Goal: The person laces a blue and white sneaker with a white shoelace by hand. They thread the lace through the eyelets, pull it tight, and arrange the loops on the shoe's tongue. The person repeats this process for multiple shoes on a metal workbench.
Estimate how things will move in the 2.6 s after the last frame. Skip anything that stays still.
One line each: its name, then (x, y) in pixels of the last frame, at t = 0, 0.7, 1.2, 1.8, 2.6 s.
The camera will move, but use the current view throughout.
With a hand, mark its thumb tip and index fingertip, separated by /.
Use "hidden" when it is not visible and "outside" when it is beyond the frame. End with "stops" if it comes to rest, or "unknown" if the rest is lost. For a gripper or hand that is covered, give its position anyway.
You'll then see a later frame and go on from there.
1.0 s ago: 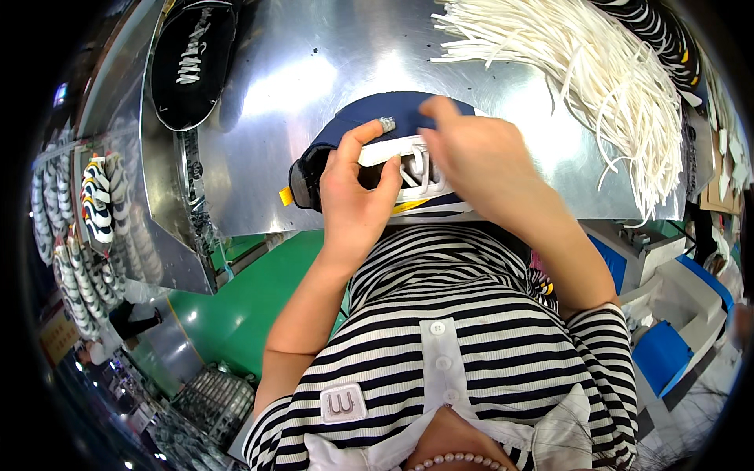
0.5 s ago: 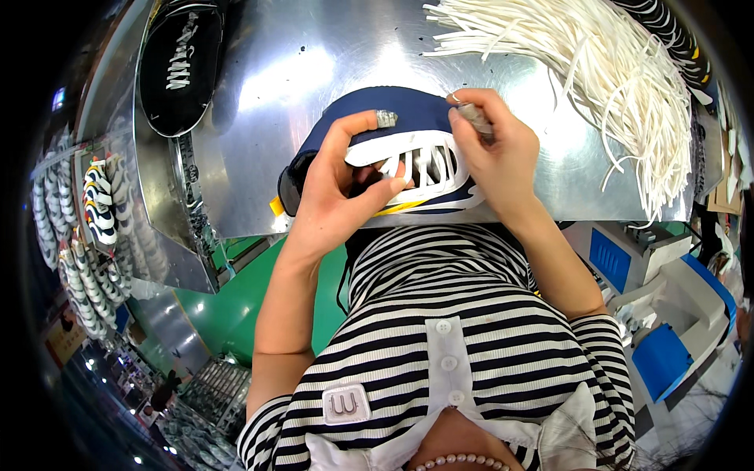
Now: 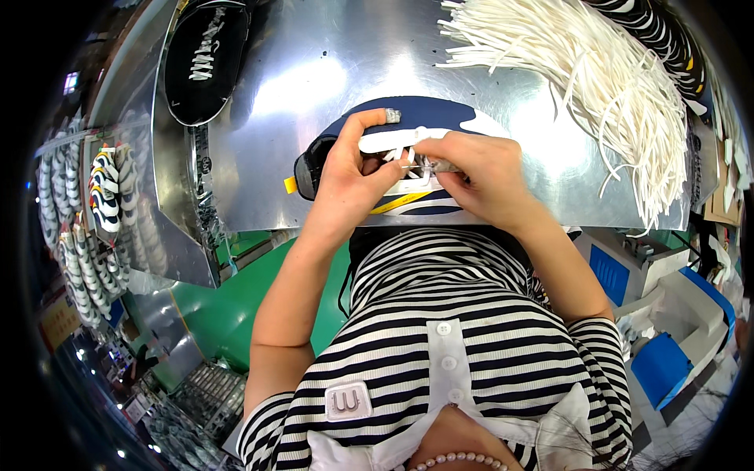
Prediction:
blue and white sneaker: (406, 154) (418, 134) (411, 136) (409, 138) (416, 132)
white shoelace: (419, 165) (433, 136) (436, 136) (432, 137) (440, 133)
left hand: (406, 164)/(392, 120) (409, 114)/(397, 95) (402, 176)/(398, 154) (416, 170)/(396, 150) (421, 174)/(413, 154)
right hand: (433, 171)/(424, 155) (426, 206)/(417, 196) (432, 174)/(438, 171) (443, 176)/(454, 162) (445, 176)/(456, 173)

